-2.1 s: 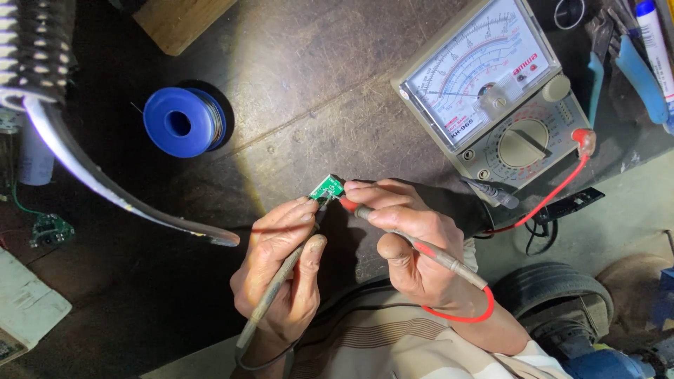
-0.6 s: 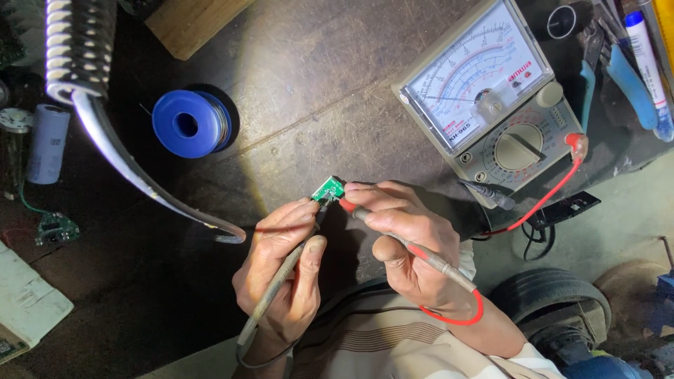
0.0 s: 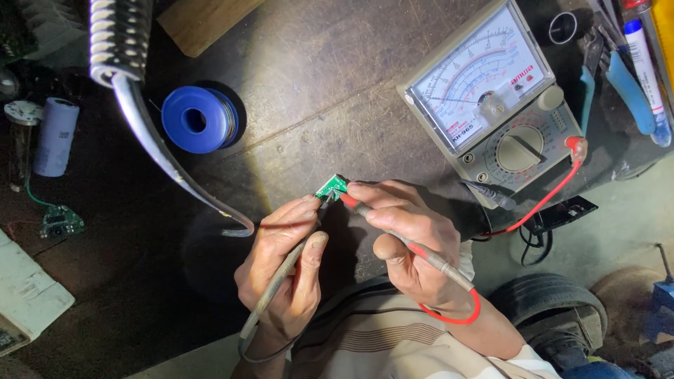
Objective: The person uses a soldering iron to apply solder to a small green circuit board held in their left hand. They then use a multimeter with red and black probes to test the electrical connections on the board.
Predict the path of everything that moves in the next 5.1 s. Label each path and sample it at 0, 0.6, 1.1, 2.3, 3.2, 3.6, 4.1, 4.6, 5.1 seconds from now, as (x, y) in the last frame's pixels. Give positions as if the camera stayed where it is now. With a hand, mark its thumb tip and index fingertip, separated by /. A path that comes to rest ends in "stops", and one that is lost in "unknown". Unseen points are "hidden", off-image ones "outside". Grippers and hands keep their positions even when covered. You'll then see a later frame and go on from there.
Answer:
small green circuit board: (333, 187) (332, 189) (333, 190) (340, 207) stops
black multimeter probe: (279, 276) (279, 275) (275, 265) (267, 258) (273, 264) (274, 266) (274, 268) (274, 267) (270, 265)
right hand: (382, 248)/(374, 219) (380, 244)/(369, 219) (385, 236)/(375, 218) (399, 221)/(382, 221) (399, 224)/(382, 221) (399, 243)/(383, 223) (394, 248)/(383, 226) (393, 246)/(383, 225) (400, 243)/(386, 227)

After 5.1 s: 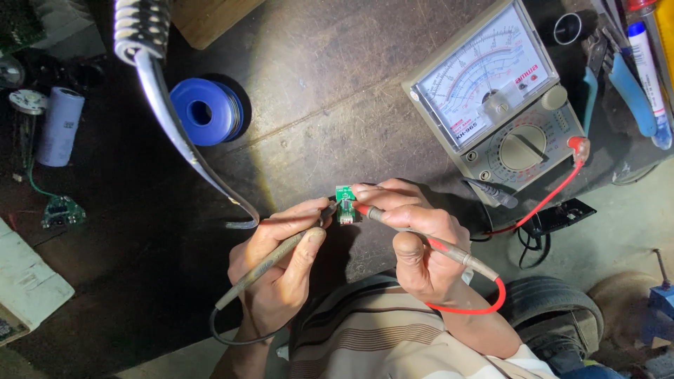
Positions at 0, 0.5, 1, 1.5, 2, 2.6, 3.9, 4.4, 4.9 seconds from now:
small green circuit board: (347, 203) (348, 207) (339, 215) (352, 207) (354, 204) (355, 198) stops
black multimeter probe: (273, 258) (270, 266) (297, 291) (319, 297) (297, 278) stops
red multimeter probe: (428, 241) (438, 256) (417, 267) (430, 290) (416, 282) (413, 272) (412, 266) stops
left hand: (319, 232)/(317, 223) (302, 243)/(308, 219) (316, 279)/(318, 231) (329, 292)/(336, 251) (314, 271)/(313, 228) (317, 264)/(314, 227) (325, 256)/(321, 237) stops
right hand: (405, 238)/(390, 222) (423, 230)/(406, 234) (391, 273)/(383, 239) (413, 264)/(409, 263) (388, 276)/(392, 250) (377, 264)/(386, 247) (374, 260)/(380, 240) stops

